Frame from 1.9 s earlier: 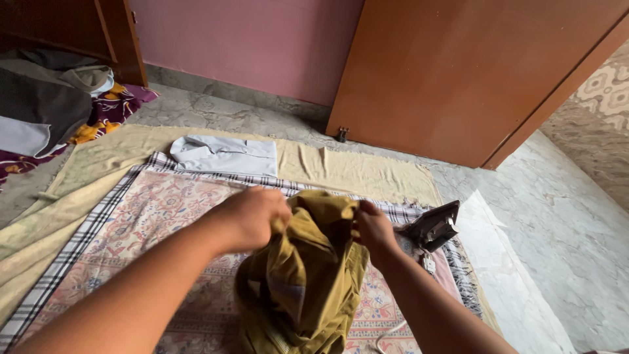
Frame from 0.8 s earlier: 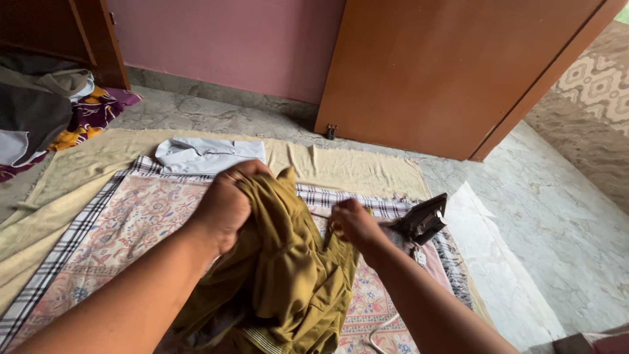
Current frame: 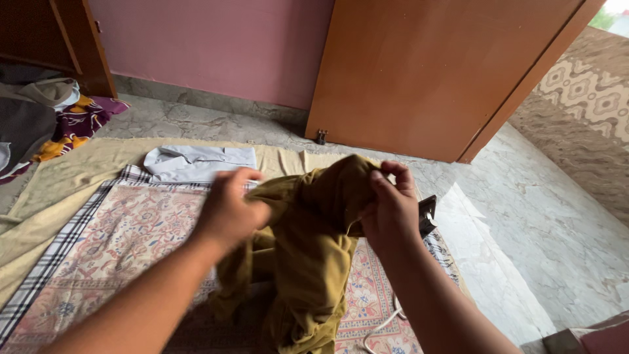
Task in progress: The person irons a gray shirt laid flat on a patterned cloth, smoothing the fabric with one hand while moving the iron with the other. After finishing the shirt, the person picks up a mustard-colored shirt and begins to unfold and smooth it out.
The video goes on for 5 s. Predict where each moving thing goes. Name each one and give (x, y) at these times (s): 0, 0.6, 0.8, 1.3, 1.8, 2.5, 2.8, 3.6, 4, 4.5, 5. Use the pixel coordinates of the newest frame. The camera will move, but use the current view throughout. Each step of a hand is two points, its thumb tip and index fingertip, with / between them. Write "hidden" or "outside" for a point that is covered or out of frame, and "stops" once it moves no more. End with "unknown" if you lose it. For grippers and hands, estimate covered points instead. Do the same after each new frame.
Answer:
mustard shirt: (305, 246) (289, 269) (283, 271) (299, 223) (285, 197) (297, 255) (297, 239) (319, 232) (330, 270) (316, 267) (306, 271)
left hand: (263, 205)/(260, 178) (289, 190)/(301, 182) (295, 192)/(309, 190) (235, 143)/(224, 138) (192, 120)/(165, 118) (260, 205)/(283, 213) (228, 163)/(238, 167) (200, 160)/(216, 140) (316, 253)/(309, 196) (311, 210)/(311, 232) (320, 211)/(311, 213)
right hand: (373, 176)/(382, 167) (317, 228)/(339, 184) (297, 247)/(306, 200) (387, 177)/(385, 161) (409, 168)/(421, 160) (349, 210)/(324, 221) (374, 174)/(363, 160) (432, 174)/(442, 157) (380, 206)/(379, 197) (350, 225)/(362, 185) (327, 226)/(324, 208)

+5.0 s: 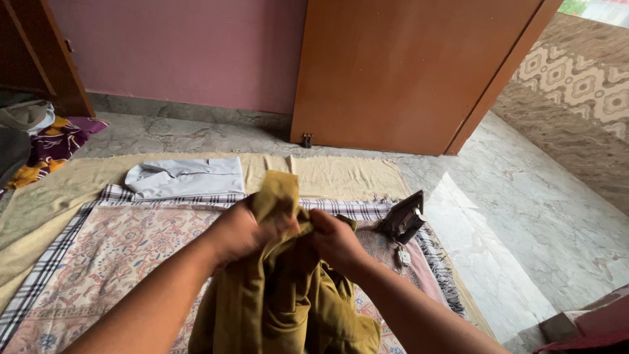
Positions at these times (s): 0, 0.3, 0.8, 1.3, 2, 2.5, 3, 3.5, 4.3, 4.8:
left hand: (292, 220)/(287, 222) (258, 236)/(248, 222) (271, 259)/(249, 240) (266, 225)/(265, 232) (257, 231)/(260, 236) (263, 220)/(263, 228) (266, 237)/(261, 243) (284, 261)/(266, 248) (272, 245)/(259, 235) (289, 237)/(287, 238)
right hand: (305, 233)/(301, 215) (294, 224)/(301, 216) (331, 229)/(323, 217) (306, 245)/(308, 229) (295, 244)/(310, 220) (320, 236)/(325, 221) (324, 229)/(321, 213) (316, 218)/(311, 203) (315, 230)/(309, 215) (324, 229)/(319, 211)

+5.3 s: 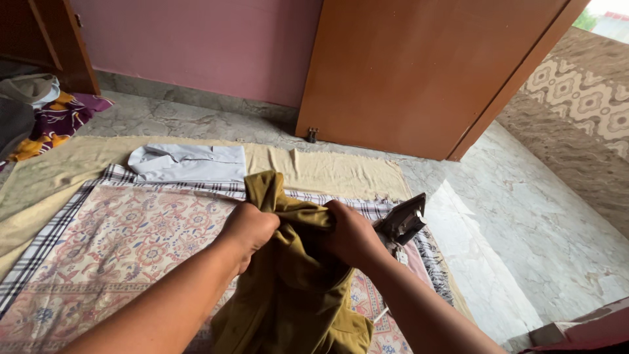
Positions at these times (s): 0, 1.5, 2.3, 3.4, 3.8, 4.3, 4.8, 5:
left hand: (277, 221)/(278, 228) (267, 222)/(272, 219) (273, 220)/(282, 213) (276, 210)/(286, 201) (304, 228)/(305, 217) (279, 217)/(288, 214) (300, 250)/(289, 240) (292, 233)/(277, 228)
right hand: (316, 238)/(323, 208) (308, 243)/(319, 215) (305, 210)/(303, 200) (310, 232)/(318, 196) (329, 213)/(333, 189) (306, 238)/(307, 207) (323, 213)/(319, 203) (316, 220)/(313, 203)

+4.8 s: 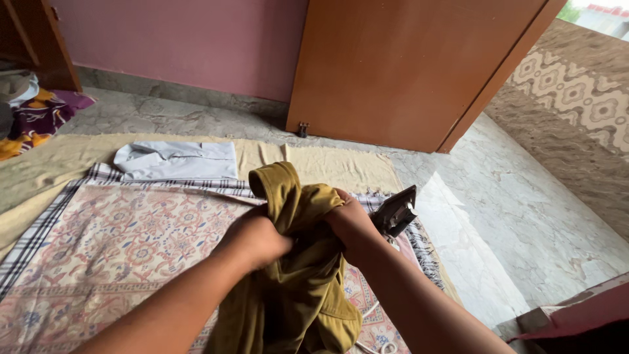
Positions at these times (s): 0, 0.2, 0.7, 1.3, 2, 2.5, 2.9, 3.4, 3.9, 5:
mustard shirt: (290, 270) (288, 269) (286, 267) (286, 269) (279, 268) (291, 283) (291, 262) (282, 269) (236, 241) (219, 256)
black clothes iron: (395, 211) (395, 211) (395, 211) (395, 211) (395, 211) (395, 211) (395, 211) (395, 211) (411, 203) (351, 251)
left hand: (290, 244)/(279, 234) (282, 227)/(267, 222) (282, 217)/(293, 212) (266, 220)/(258, 216) (269, 217)/(272, 220) (278, 238)/(255, 232) (332, 313)/(336, 283) (270, 268)/(268, 259) (265, 264)/(272, 252) (254, 283)/(247, 274)
right hand: (313, 207)/(309, 197) (306, 214)/(303, 196) (310, 224)/(320, 190) (294, 220)/(300, 193) (303, 225)/(316, 200) (322, 248)/(326, 245) (343, 262)/(345, 262) (409, 233)/(429, 237) (418, 220)/(422, 221) (346, 244)/(350, 259)

